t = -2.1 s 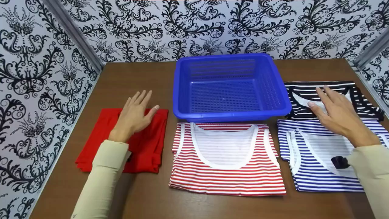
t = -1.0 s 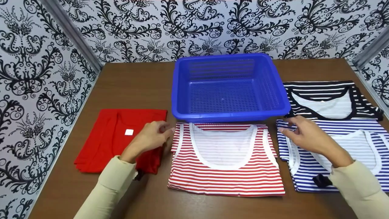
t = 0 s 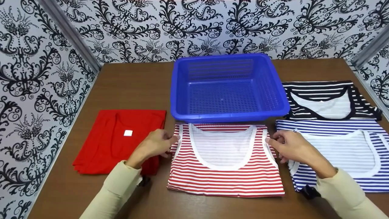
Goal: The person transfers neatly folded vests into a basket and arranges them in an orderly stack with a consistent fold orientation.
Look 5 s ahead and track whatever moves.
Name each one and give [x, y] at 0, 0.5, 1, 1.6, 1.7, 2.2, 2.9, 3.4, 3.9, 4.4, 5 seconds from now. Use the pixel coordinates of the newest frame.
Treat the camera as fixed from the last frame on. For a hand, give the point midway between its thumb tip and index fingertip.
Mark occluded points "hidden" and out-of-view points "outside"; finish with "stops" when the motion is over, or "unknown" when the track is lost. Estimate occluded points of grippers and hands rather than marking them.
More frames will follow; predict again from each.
red and white striped vest: [224, 159] [224, 159] [224, 159] [224, 159] [224, 159] [224, 158] [228, 158] [234, 158] [237, 160] [239, 156] [239, 151]
left hand: [177, 143] [179, 143] [184, 146] [188, 145] [189, 144] [190, 145] [193, 143] [194, 140] [196, 138] [196, 131] [192, 124]
right hand: [270, 141] [268, 146] [264, 150] [257, 145] [256, 144] [257, 140] [260, 138] [268, 134] [271, 129] [276, 124] [278, 116]

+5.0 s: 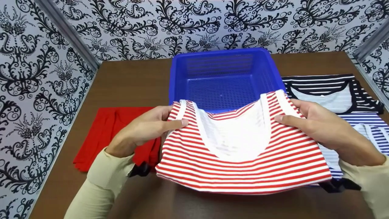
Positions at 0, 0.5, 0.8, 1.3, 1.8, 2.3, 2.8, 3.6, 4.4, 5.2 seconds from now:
red and white striped vest: [237, 147] [236, 128] [233, 120] [232, 111] [230, 100] [230, 96] [229, 91] [228, 82] [227, 84] [226, 85]
left hand: [190, 121] [188, 106] [186, 98] [188, 91] [186, 81] [188, 78] [188, 78] [187, 72] [189, 74] [189, 75]
right hand: [276, 111] [279, 96] [276, 92] [274, 86] [271, 77] [268, 73] [270, 68] [269, 60] [265, 63] [263, 66]

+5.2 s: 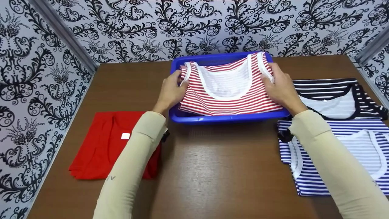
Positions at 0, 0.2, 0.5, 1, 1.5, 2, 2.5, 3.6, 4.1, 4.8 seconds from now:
red and white striped vest: [227, 90] [227, 91] [227, 92] [226, 94] [226, 96] [227, 96] [227, 98] stops
left hand: [189, 80] [188, 81] [189, 81] [189, 83] [191, 85] [190, 83] [192, 84] [195, 103] stops
right hand: [265, 70] [264, 72] [263, 76] [262, 77] [261, 77] [261, 77] [261, 79] [260, 92] [252, 94] [260, 97]

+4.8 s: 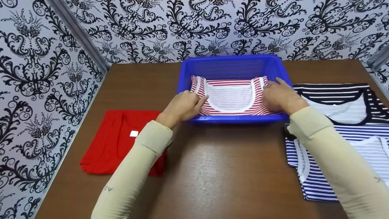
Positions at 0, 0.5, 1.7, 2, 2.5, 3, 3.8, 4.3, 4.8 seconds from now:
left hand: [202, 104] [184, 101] [121, 127] [112, 129] [97, 130] [101, 127] [110, 134] [115, 135] [117, 140]
right hand: [267, 100] [247, 99] [188, 155] [180, 147] [173, 145] [169, 139] [158, 139] [156, 141] [158, 137]

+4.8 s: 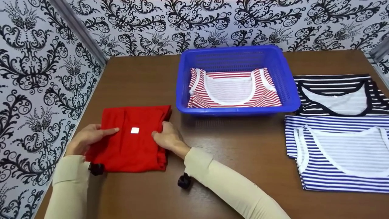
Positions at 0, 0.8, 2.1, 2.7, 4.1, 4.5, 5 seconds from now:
plain red vest: [130, 139] [135, 136] [133, 130] [137, 120] [177, 94] [191, 87] [208, 81]
left hand: [117, 133] [118, 130] [113, 120] [116, 111] [151, 83] [166, 76] [184, 74]
right hand: [158, 130] [166, 122] [159, 117] [165, 103] [210, 79] [226, 72] [243, 64]

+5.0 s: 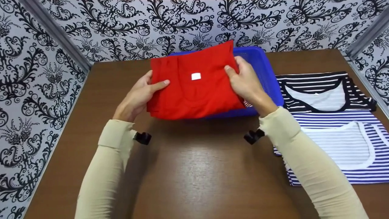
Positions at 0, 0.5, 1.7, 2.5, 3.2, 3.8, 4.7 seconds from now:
plain red vest: [194, 84] [208, 79] [216, 77] [218, 80] [218, 82] [218, 83] [218, 86]
left hand: [169, 77] [180, 75] [188, 75] [191, 77] [189, 77] [190, 81] [190, 83]
right hand: [226, 66] [241, 59] [250, 62] [252, 68] [251, 69] stops

